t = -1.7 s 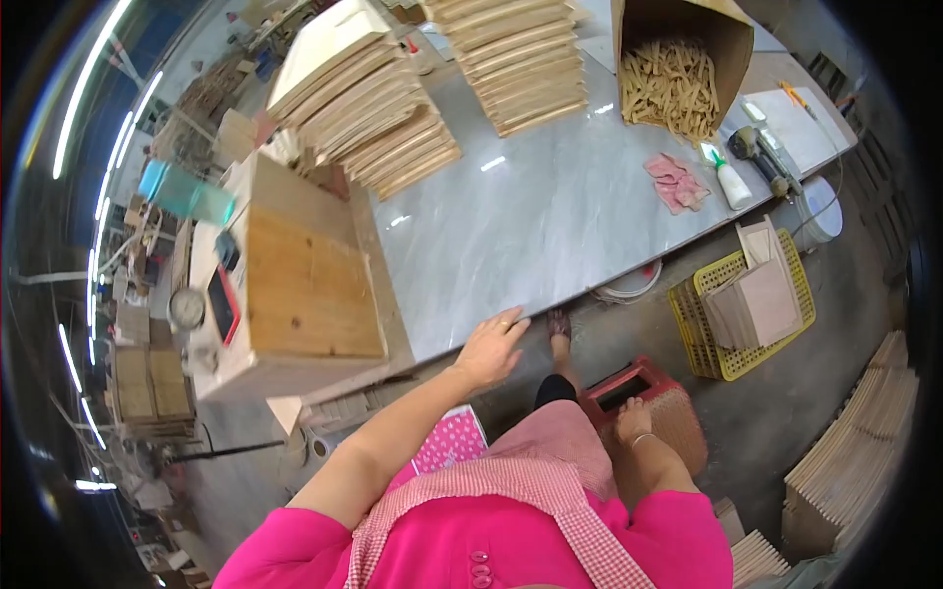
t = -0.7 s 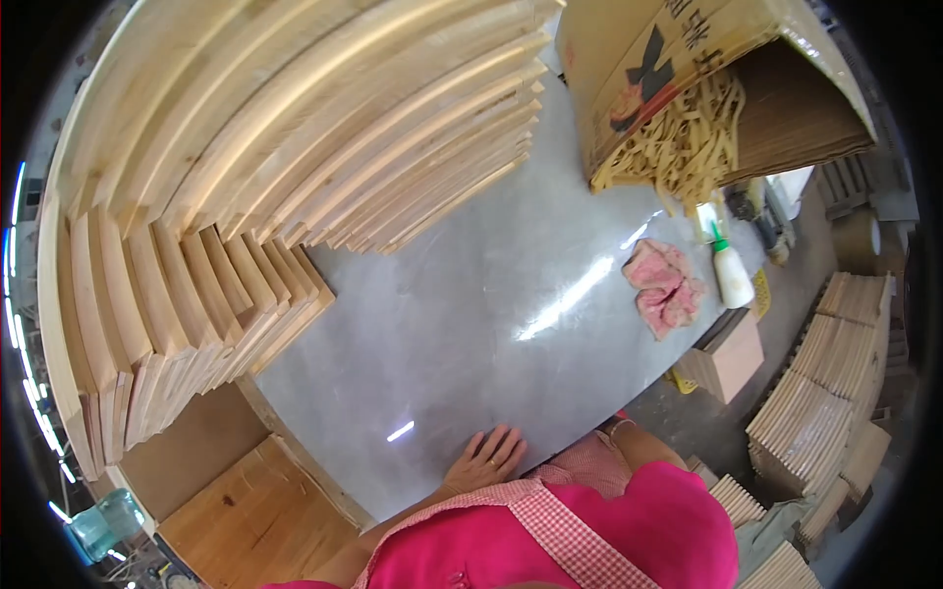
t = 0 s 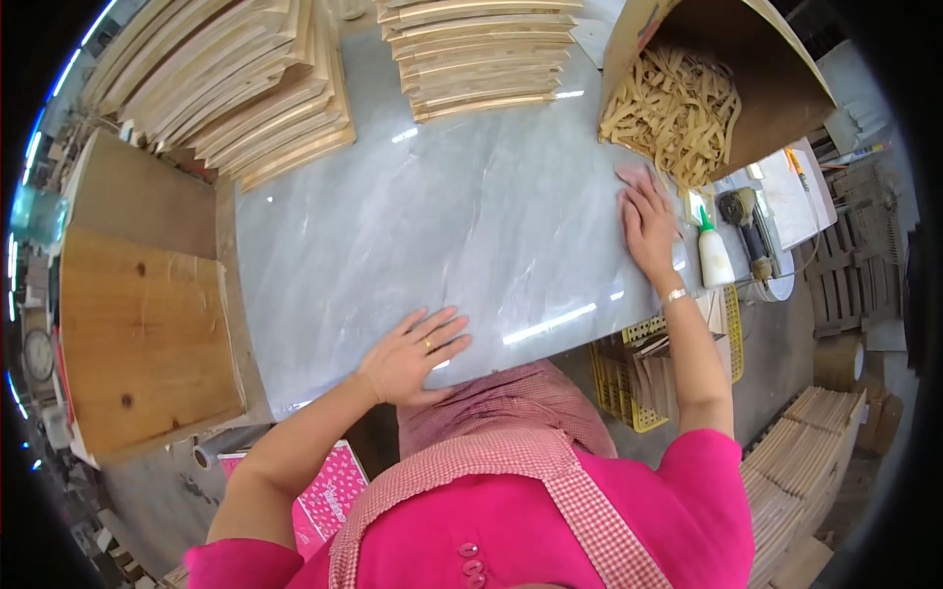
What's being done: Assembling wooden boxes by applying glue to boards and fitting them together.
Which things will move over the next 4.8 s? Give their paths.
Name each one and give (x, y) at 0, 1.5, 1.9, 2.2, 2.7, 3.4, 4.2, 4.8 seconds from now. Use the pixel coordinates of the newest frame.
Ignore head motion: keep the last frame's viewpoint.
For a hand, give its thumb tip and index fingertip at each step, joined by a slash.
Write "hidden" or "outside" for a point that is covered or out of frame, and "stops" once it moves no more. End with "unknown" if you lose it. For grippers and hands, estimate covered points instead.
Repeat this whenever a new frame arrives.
pink cloth: (642, 206) (341, 200) (353, 336) (642, 210) (661, 239) stops
tapered wooden panel with framed face: hidden hidden hidden outside outside outside (465, 295) (423, 318)
left hand: (444, 393)/(466, 340) (448, 383)/(434, 340) (452, 401)/(438, 396) (449, 335)/(431, 321) (455, 333)/(434, 322) (455, 332)/(435, 317) (434, 432)/(431, 361) (381, 402)/(387, 383)
right hand: (630, 207)/(630, 189) (344, 241)/(330, 220) (394, 364)/(369, 352) (619, 237)/(617, 215) outside outside (661, 526)/(693, 551) (488, 215)/(489, 188)

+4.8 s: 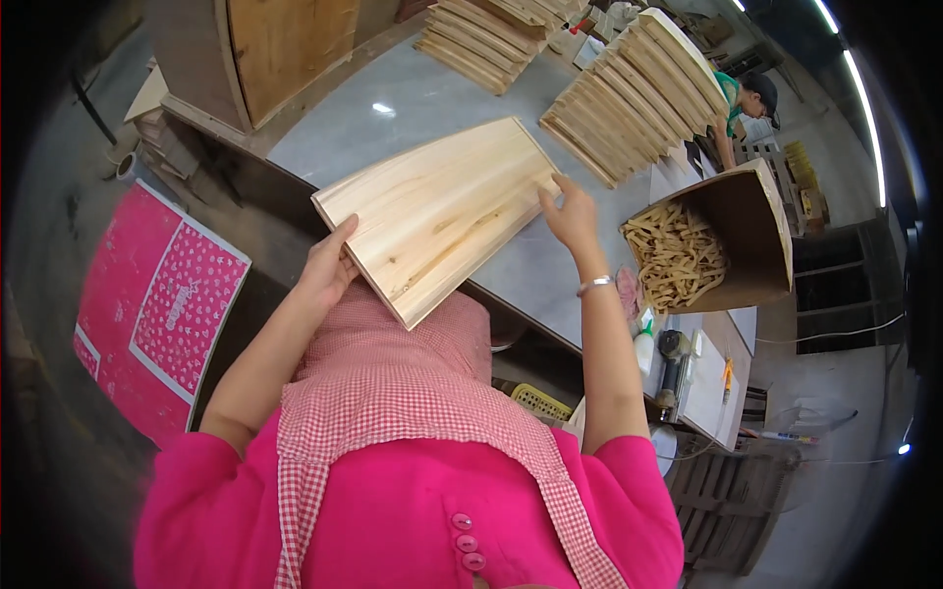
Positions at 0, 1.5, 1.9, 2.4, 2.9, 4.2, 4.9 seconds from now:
tapered wooden panel with framed face: (438, 214) (456, 200) (459, 202) (495, 270) (506, 251) stops
left hand: (358, 226)/(363, 230) (343, 262)/(382, 246) (382, 270)/(411, 260) (373, 207)/(377, 206) (384, 259)/(378, 261) (401, 259)/(386, 251) (378, 230)/(366, 225)
right hand: (545, 189)/(556, 181) (576, 253)/(583, 245) (565, 262)/(571, 252) (587, 259)/(592, 251) (568, 192)/(575, 193) (552, 175)/(560, 176) (544, 172)/(554, 175)

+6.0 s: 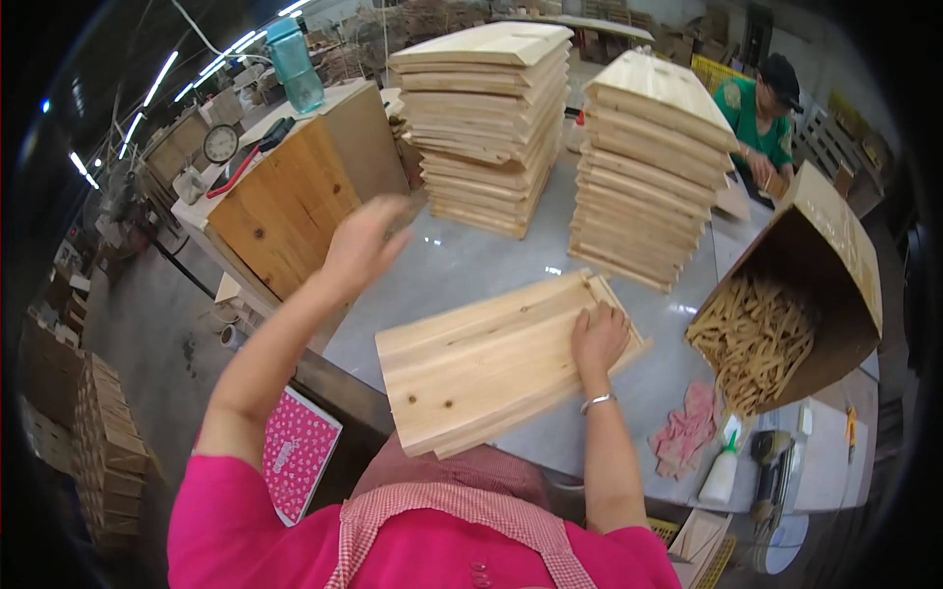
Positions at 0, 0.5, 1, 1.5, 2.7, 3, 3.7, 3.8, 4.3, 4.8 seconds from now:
tapered wooden panel with two dark knots: (494, 361) (492, 359) (495, 359) (489, 366) hidden hidden hidden hidden (493, 412) (493, 412)
cross-braced wooden panel with large knot: hidden hidden hidden (438, 111) (451, 382) (445, 385) (382, 339) (368, 329) (431, 382) (443, 374)
cross-braced wooden panel with small knots: (483, 43) (480, 40) (470, 50) (426, 75) hidden hidden (418, 427) (418, 427) (418, 427) (452, 427)
left hand: (407, 235)/(404, 208) (526, 76)/(501, 66) (411, 73)/(387, 69) (385, 81)/(388, 87) (361, 404)/(364, 393) (358, 414)/(364, 400) (283, 381)/(281, 360) (272, 378)/(270, 355) (337, 419)/(353, 402) (360, 426)/(376, 416)
right hand: (586, 314)/(602, 305) (585, 314)/(601, 305) (586, 313)/(602, 302) (586, 313)/(600, 306) (551, 300)/(567, 288) (513, 272)/(529, 254) (549, 223)/(566, 226) (585, 203)/(576, 212) (595, 293)/(601, 298) (583, 296)/(593, 313)

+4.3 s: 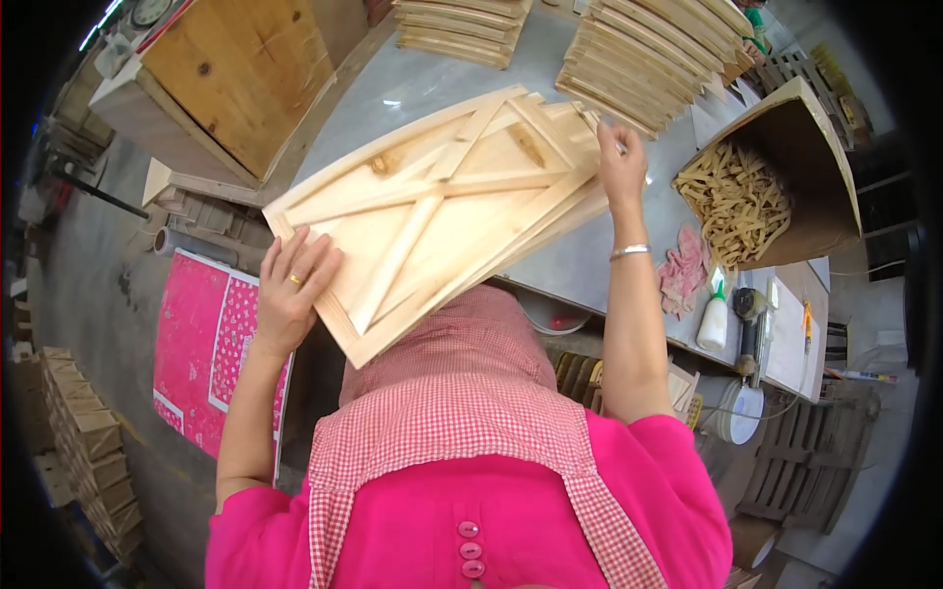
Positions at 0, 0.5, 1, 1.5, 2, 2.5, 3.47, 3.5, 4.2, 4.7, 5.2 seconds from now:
cross-braced wooden panel with large knot: (430, 214) (433, 208) (504, 246) (485, 256) (476, 234) (487, 220) stops
cross-braced wooden panel with small knots: (489, 261) (497, 251) (450, 174) (447, 208) (411, 216) (432, 183) (422, 180) (422, 179) (420, 174) (420, 173) (424, 167)
left hand: (317, 281)/(336, 253) (347, 283)/(367, 265) (319, 238)/(320, 204) (343, 232)/(329, 227) (294, 270)/(304, 261) unknown
right hand: (603, 124)/(604, 133) (585, 128)/(590, 148) (609, 12)/(621, 35) (566, 133)/(575, 126) (537, 142)/(557, 137) (550, 135)/(569, 132) (558, 135)/(565, 146) (558, 135)/(565, 147) (536, 137)/(543, 130) (532, 139)/(539, 129) (538, 141)/(549, 124)

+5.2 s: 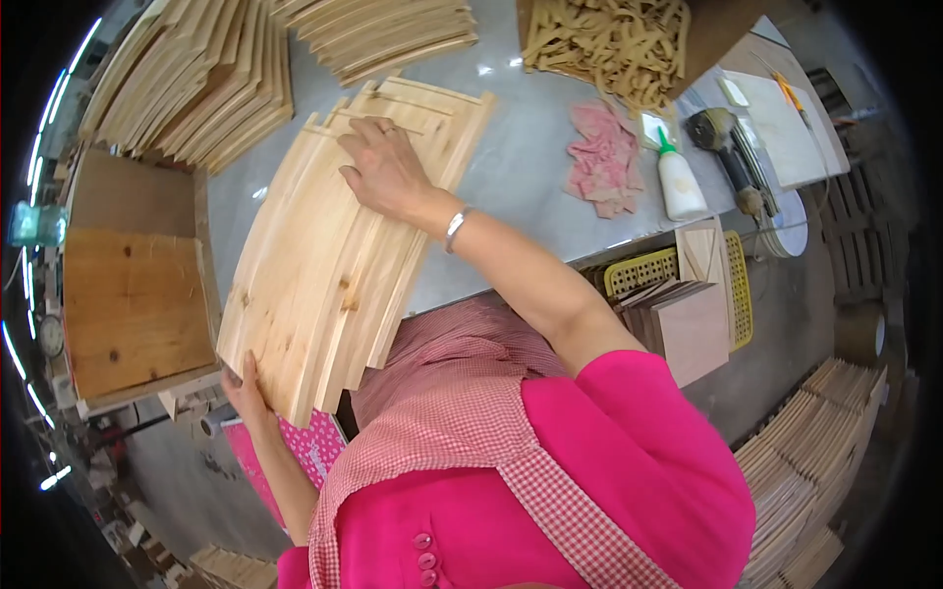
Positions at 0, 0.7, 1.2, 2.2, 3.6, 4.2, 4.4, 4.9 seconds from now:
white glue bottle with green nozzle: (679, 181) (693, 175) (463, 67) (456, 72) (439, 101) (364, 106) (342, 108) (454, 144)
left hand: (245, 355)/(234, 352) (341, 157)/(324, 137) (340, 161)/(323, 142) (338, 164)/(322, 143) (342, 157)/(325, 138) (324, 161)/(306, 148) stops
right hand: (348, 168)/(344, 143) (690, 181)/(713, 187) (454, 64)/(486, 49) (454, 65)/(476, 53) (434, 101)/(457, 70) (357, 106)/(386, 81) (337, 109)/(359, 77) (453, 145)/(475, 115)

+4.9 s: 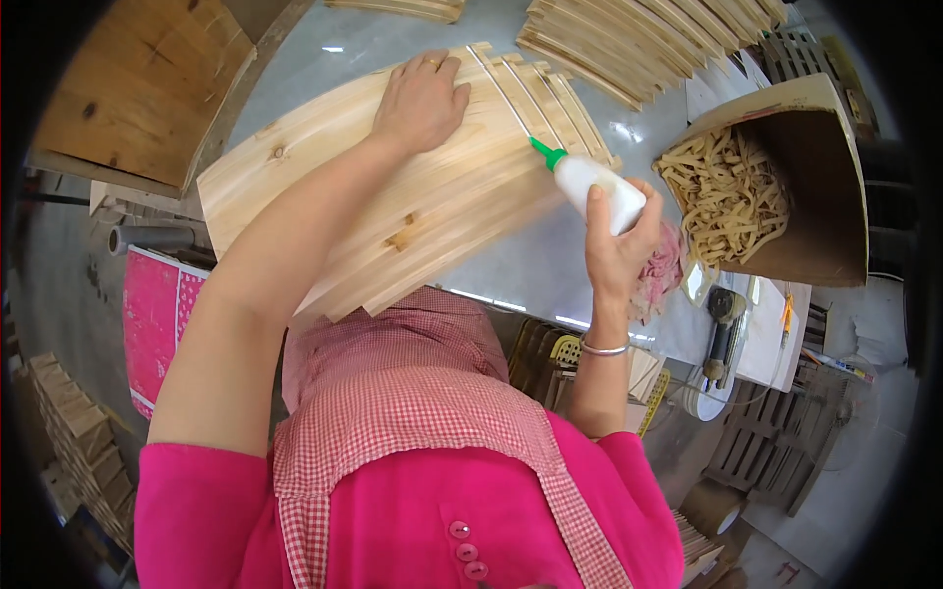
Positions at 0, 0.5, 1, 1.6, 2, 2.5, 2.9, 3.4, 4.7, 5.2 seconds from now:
white glue bottle with green nozzle: (595, 188) (596, 208) (502, 249) (323, 342) (332, 327) (604, 225) (605, 219) (501, 283) (627, 226) (610, 228)
left hand: (463, 87)/(453, 60) (388, 139)/(398, 102) (390, 138)/(399, 99) (403, 133)/(412, 98) (394, 136)/(406, 100) (379, 139)/(391, 104) unknown
right hand: (596, 191)/(627, 183) (610, 210)/(615, 212) (514, 253)/(535, 245) (324, 347)/(343, 314) (335, 333)/(357, 297) (621, 232)/(622, 233) (618, 223)/(621, 229) (509, 288)/(531, 276) (639, 230)/(642, 232) (615, 230)/(625, 236)

